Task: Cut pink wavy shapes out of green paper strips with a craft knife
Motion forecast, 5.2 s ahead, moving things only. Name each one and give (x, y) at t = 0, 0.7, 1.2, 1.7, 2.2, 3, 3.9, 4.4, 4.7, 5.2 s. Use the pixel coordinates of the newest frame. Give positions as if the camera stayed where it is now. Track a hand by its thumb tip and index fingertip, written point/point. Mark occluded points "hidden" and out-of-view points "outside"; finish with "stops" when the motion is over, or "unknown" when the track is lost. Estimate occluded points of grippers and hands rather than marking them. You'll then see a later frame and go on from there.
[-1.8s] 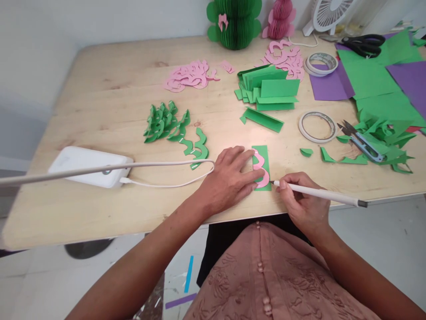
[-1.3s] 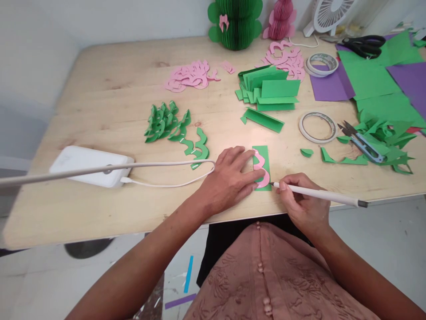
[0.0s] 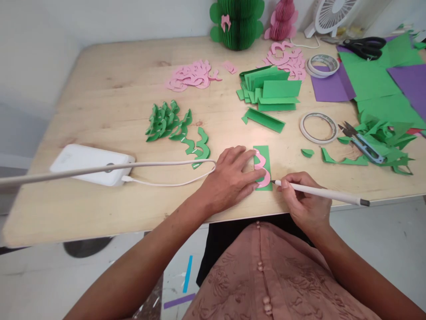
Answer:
white pen-style craft knife: (321, 192) (320, 194) (324, 192) (316, 200) (314, 199) (317, 198) (314, 206) (305, 211) (305, 210) (320, 202)
right hand: (283, 182)/(282, 187) (282, 184)/(282, 189) (285, 184)/(284, 189) (279, 188)/(278, 192) (277, 188)/(276, 193) (280, 187)/(279, 190) (279, 189)/(274, 184) (276, 190)/(270, 183) (276, 190)/(270, 183) (280, 188)/(279, 191)

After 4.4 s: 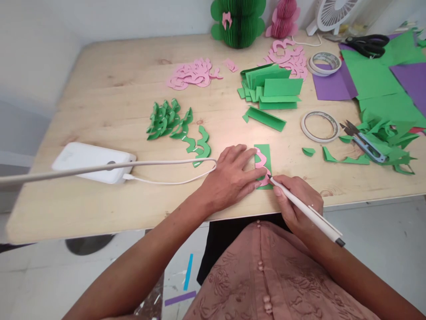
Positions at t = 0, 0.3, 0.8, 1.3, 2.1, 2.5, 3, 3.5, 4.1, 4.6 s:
white pen-style craft knife: (306, 210) (306, 209) (321, 200) (317, 199) (317, 199) (318, 199) (318, 199) (319, 199) (318, 199) (321, 208)
right hand: (277, 189)/(270, 182) (277, 189)/(271, 182) (281, 187)/(280, 190) (279, 188)/(278, 191) (280, 187)/(279, 190) (280, 187)/(279, 190) (281, 187)/(280, 189) (282, 185)/(280, 189) (282, 184)/(281, 189) (284, 190)/(279, 179)

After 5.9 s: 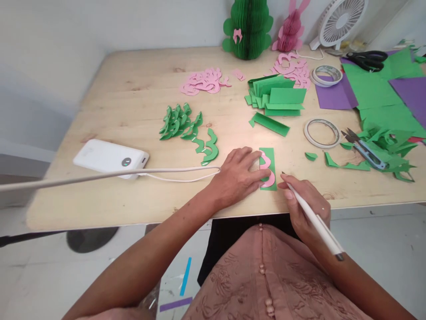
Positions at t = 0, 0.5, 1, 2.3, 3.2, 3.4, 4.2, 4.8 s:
white pen-style craft knife: (312, 217) (315, 203) (307, 201) (306, 201) (308, 202) (309, 203) (312, 203) (314, 203)
right hand: (288, 193)/(281, 179) (279, 190)/(279, 193) (275, 189)/(274, 193) (274, 189)/(272, 192) (277, 190)/(276, 194) (277, 189)/(276, 194) (279, 190)/(279, 194) (281, 188)/(281, 194)

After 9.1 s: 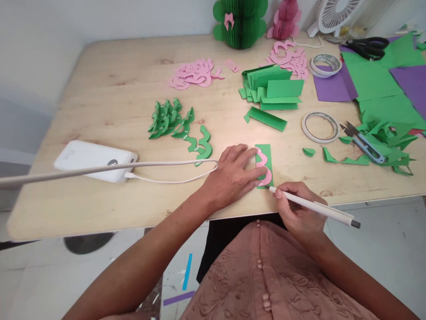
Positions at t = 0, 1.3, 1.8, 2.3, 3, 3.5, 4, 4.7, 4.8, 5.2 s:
white pen-style craft knife: (313, 205) (317, 205) (312, 206) (315, 206) (297, 216) (293, 217) stops
left hand: (256, 178)/(263, 175) (256, 178)/(264, 174) (256, 178)/(264, 174) (255, 179)/(264, 174) (256, 178)/(264, 174) (259, 180)/(265, 168) (259, 179)/(263, 165) (256, 179)/(263, 173) stops
right hand: (279, 190)/(278, 193) (281, 189)/(281, 193) (278, 190)/(277, 194) (281, 189)/(280, 192) (280, 193)/(270, 178) stops

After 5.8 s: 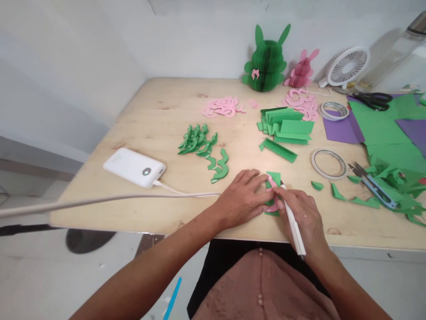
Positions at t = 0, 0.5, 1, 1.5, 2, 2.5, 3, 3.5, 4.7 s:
white pen-style craft knife: (293, 221) (290, 221) (289, 222) (289, 222) (289, 222) (306, 218) (307, 189) (304, 187) (302, 189)
right hand: (279, 204)/(272, 191) (279, 204)/(272, 190) (279, 204)/(272, 190) (279, 205)/(271, 190) (278, 205)/(271, 191) (284, 199)/(277, 187) (280, 183)/(280, 184) (278, 181)/(277, 183) (277, 183)/(276, 183)

